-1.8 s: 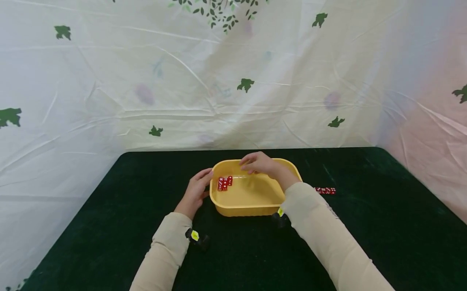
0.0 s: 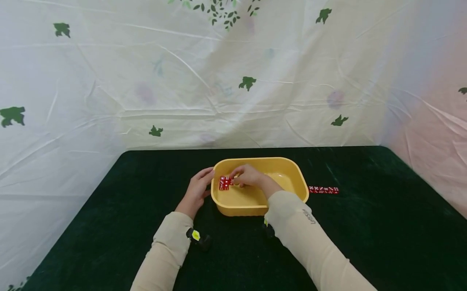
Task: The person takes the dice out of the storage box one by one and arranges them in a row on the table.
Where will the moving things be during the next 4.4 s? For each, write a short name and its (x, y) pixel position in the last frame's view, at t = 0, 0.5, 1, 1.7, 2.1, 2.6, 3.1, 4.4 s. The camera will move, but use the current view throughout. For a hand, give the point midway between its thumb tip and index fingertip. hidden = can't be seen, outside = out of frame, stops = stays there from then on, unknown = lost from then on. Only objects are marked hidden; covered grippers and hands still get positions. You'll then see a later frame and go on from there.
red die with white pips: (232, 183) (233, 184) (235, 186) (239, 179) (255, 168) (284, 159) (313, 160) (342, 189)
right hand: (231, 181) (233, 185) (234, 188) (239, 180) (255, 168) (284, 160) (312, 160) (341, 186)

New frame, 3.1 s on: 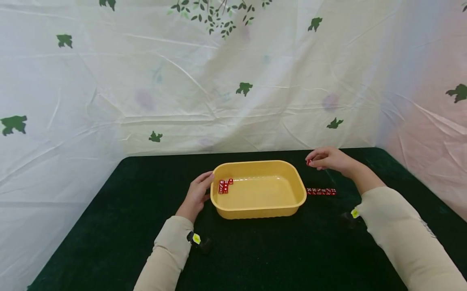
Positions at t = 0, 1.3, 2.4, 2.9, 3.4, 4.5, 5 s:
red die with white pips: (309, 162) (338, 190) stops
right hand: (308, 162) (338, 187) (338, 178) (326, 162) (300, 155) (246, 161) (233, 169)

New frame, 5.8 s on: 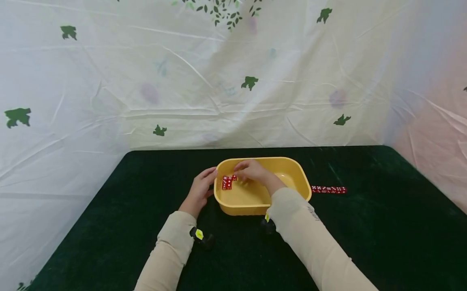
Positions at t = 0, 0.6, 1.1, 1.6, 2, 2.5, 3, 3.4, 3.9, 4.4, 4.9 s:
red die with white pips: (234, 178) (234, 178) (235, 179) (235, 182) (235, 183) (241, 174) (260, 161) (285, 154) (316, 154) (342, 168) (349, 182)
right hand: (235, 173) (235, 177) (235, 182) (235, 185) (234, 184) (241, 176) (260, 161) (285, 154) (316, 154) (343, 166) (351, 180)

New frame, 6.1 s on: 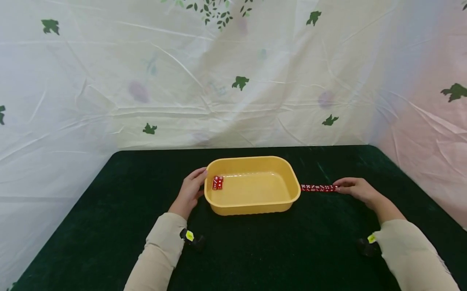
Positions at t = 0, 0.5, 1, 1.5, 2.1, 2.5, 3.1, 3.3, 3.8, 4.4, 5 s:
right hand: (336, 186) (339, 183) (338, 167) (324, 153) (302, 142) (281, 143) (252, 150) (245, 153) (231, 161) (220, 172) (220, 180)

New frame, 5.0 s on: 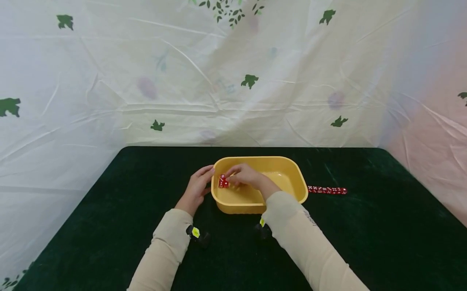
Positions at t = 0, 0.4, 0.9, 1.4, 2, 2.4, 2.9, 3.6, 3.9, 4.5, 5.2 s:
red die with white pips: (226, 185) (226, 185) (226, 185) (226, 185) (226, 185) (227, 185) (227, 180) (242, 164) (255, 156) (283, 152) (324, 163)
right hand: (226, 179) (226, 180) (227, 181) (227, 181) (226, 184) (226, 185) (226, 182) (241, 165) (254, 158) (281, 153) (324, 161)

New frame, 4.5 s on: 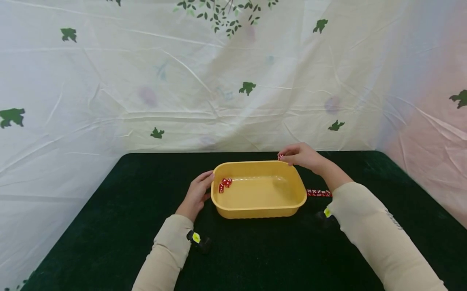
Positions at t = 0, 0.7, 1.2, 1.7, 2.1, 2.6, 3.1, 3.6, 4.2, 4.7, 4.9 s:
red die with white pips: (281, 157) (321, 167) (345, 178) (347, 189) (347, 192) stops
right hand: (279, 158) (321, 165) (346, 177) (349, 187) (348, 190) (347, 190) (346, 190) (352, 184) (340, 161) (314, 147) (302, 146)

